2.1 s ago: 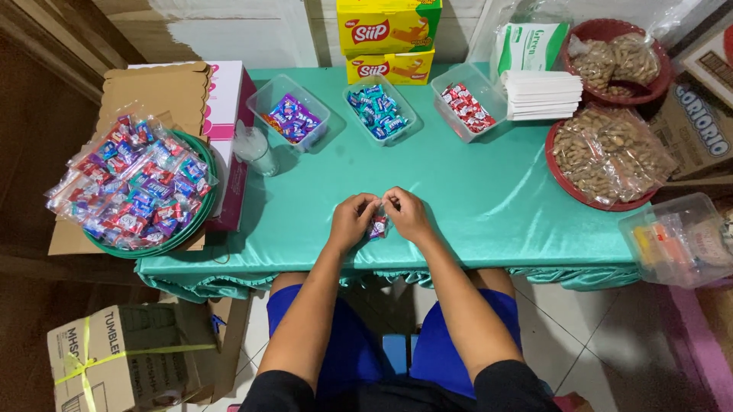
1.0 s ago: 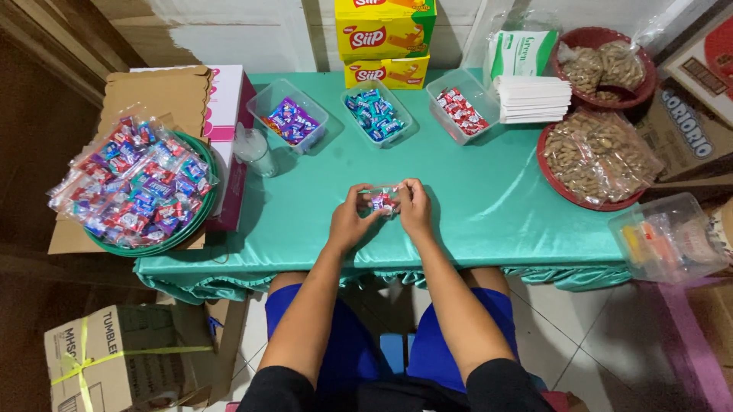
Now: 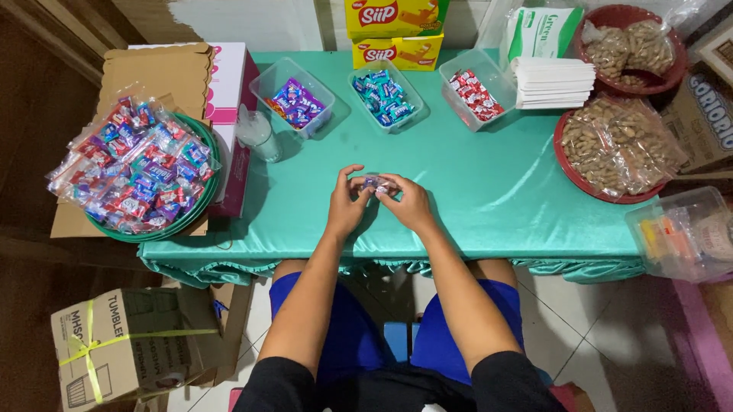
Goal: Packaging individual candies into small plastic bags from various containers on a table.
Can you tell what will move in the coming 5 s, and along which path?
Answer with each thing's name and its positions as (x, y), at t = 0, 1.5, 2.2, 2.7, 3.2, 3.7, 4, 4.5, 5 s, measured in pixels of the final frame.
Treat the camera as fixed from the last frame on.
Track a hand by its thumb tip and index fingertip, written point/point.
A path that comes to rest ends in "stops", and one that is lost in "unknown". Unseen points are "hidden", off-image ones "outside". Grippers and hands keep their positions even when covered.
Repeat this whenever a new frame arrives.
small clear bag filled with candies: (373, 184) (389, 189) (383, 182) (307, 145) (107, 192) (111, 197) stops
left hand: (373, 189)/(362, 167) (384, 193)/(380, 185) (376, 183)/(371, 173) (347, 188)/(351, 178) (287, 185)/(288, 177) (304, 183)/(305, 176) (378, 189)/(378, 183) (379, 195)/(381, 189) (373, 187)/(378, 185)
right hand: (376, 197)/(379, 177) (389, 189)/(389, 181) (390, 182)/(395, 178) (311, 154)/(321, 136) (116, 189)/(103, 164) (169, 161)/(164, 149) (358, 162)/(354, 155) (399, 187)/(396, 182) (494, 164)/(493, 153)

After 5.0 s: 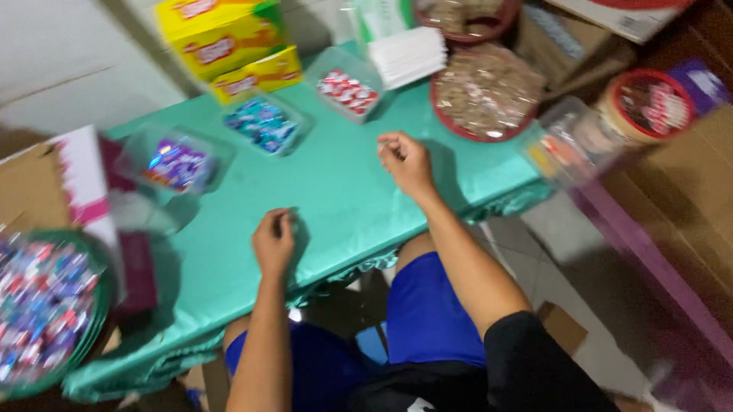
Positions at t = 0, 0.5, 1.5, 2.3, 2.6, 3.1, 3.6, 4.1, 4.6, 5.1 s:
small clear zip bag: hidden hidden hidden (474, 124) (356, 179) (304, 219) (304, 218) stops
left hand: (285, 216)/(289, 212) (285, 218)/(288, 214) (289, 216)/(291, 211) (291, 217)/(292, 214) (290, 215)/(294, 211) (285, 213)/(290, 215) (281, 212)/(287, 215) (298, 221)/(294, 205) (303, 223)/(300, 209) (292, 216)/(299, 211)
right hand: (384, 150)/(379, 141) (577, 127)/(591, 143) (553, 150)/(561, 143) (492, 107)/(491, 89) (358, 158)/(358, 142) (307, 200)/(308, 186) (306, 200)/(304, 198) (304, 208)/(306, 209) (298, 215)/(285, 211) (306, 200)/(308, 205)

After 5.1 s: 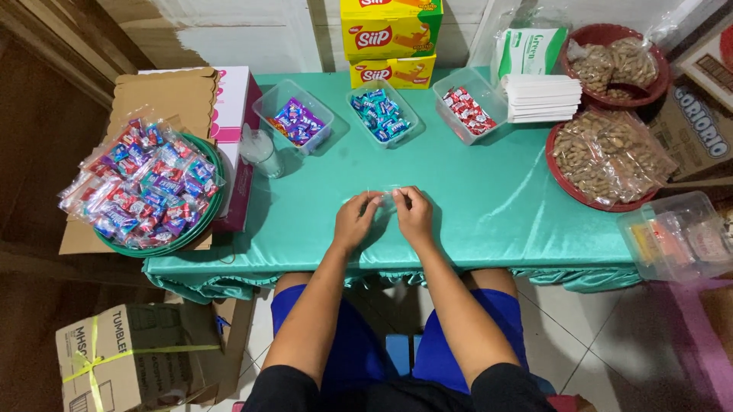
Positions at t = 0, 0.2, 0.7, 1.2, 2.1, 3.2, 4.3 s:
left hand: (379, 199)/(385, 197) (373, 194)/(376, 201) (371, 194)/(374, 200) (371, 194)/(371, 193) (383, 207)/(371, 207) (385, 211)/(370, 212) (377, 202)/(375, 203)
right hand: (395, 190)/(394, 196) (394, 190)/(396, 199) (395, 190)/(394, 193) (387, 195)/(383, 192) (388, 198)/(384, 190) (386, 202)/(385, 204) (389, 197)/(390, 196)

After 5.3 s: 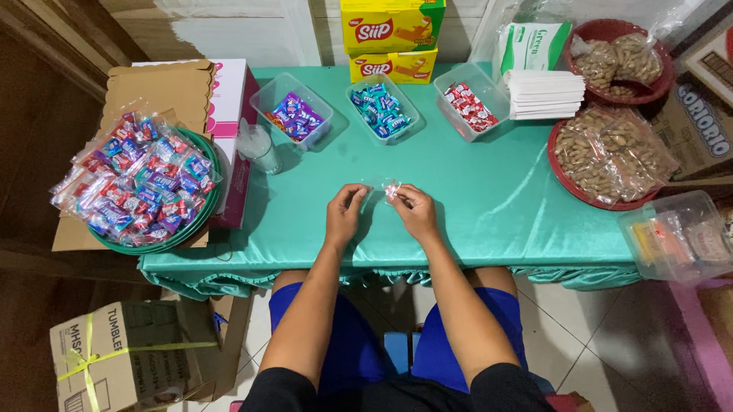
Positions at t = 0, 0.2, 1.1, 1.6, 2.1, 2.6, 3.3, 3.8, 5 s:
red and white wrapped candy: hidden hidden hidden hidden hidden hidden hidden (422, 151) (381, 200)
left hand: (363, 188)/(367, 186) (365, 187)/(368, 186) (393, 218)/(391, 185) (390, 213)/(388, 194) (383, 203)/(376, 185) (384, 200)/(374, 185) (388, 203)/(376, 186) (385, 203)/(371, 182) (388, 210)/(381, 187)
right hand: (390, 196)/(387, 193) (390, 196)/(389, 197) (387, 207)/(389, 192) (381, 209)/(385, 200) (402, 192)/(400, 183) (468, 85)/(470, 79) (457, 93)/(454, 91) (428, 150)/(427, 144) (388, 201)/(387, 197)

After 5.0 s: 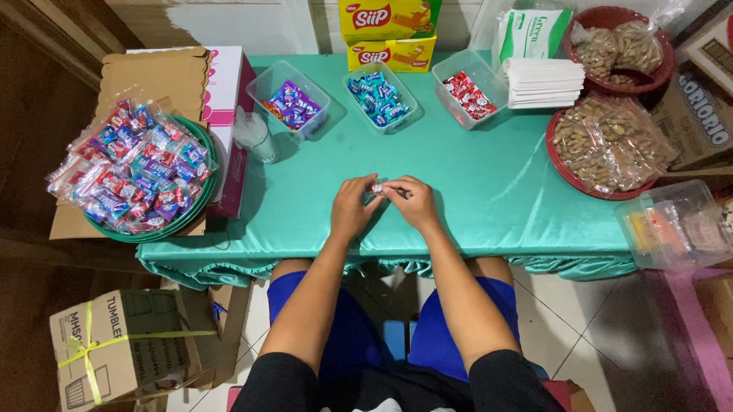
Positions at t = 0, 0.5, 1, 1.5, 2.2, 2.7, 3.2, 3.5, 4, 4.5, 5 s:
small clear zip bag: (374, 192) (375, 192) (370, 187) (364, 181) (360, 186) (369, 184) (373, 187) (373, 187) (369, 189) (371, 188) (376, 183)
red and white wrapped candy: (377, 188) (373, 191) (366, 188) (360, 182) hidden hidden hidden hidden hidden hidden hidden
purple wrapped candy: hidden hidden hidden hidden (284, 100) (370, 139) (385, 177) (376, 180) stops
left hand: (384, 198)/(376, 175) (383, 199)/(376, 177) (381, 191)/(367, 171) (375, 185)/(366, 168) (373, 183)/(362, 174) (379, 187)/(365, 168) (385, 194)/(373, 171) (383, 195)/(373, 171) (378, 197)/(376, 175) (378, 197)/(375, 172) (383, 190)/(374, 170)
right hand: (384, 189)/(382, 185) (388, 192)/(377, 189) (405, 174)/(402, 169) (302, 107)/(294, 93) (285, 103)/(282, 98) (373, 141)/(366, 132) (389, 174)/(393, 171) (384, 182)/(384, 176) (376, 188)/(374, 182) (375, 188)/(376, 182) (398, 130)/(397, 114)

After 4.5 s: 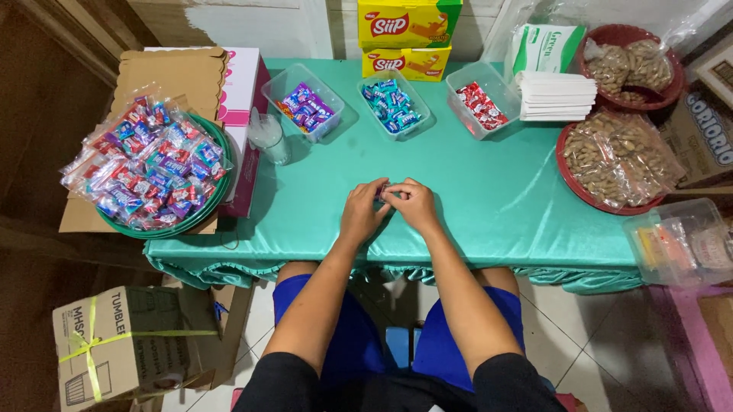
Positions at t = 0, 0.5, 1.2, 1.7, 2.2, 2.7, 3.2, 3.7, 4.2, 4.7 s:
teal and blue wrapped candy: hidden hidden hidden (382, 82) (408, 150) (391, 191) (381, 198) (385, 197) (386, 191) (387, 191)
right hand: (385, 196)/(386, 190) (410, 140)/(410, 124) (387, 91)/(382, 87) (381, 84)/(384, 77) (414, 149)/(418, 146) (397, 191)/(400, 187) (392, 202)/(393, 198) (392, 203)/(392, 196) (503, 110)/(503, 93) (480, 114)/(477, 107)

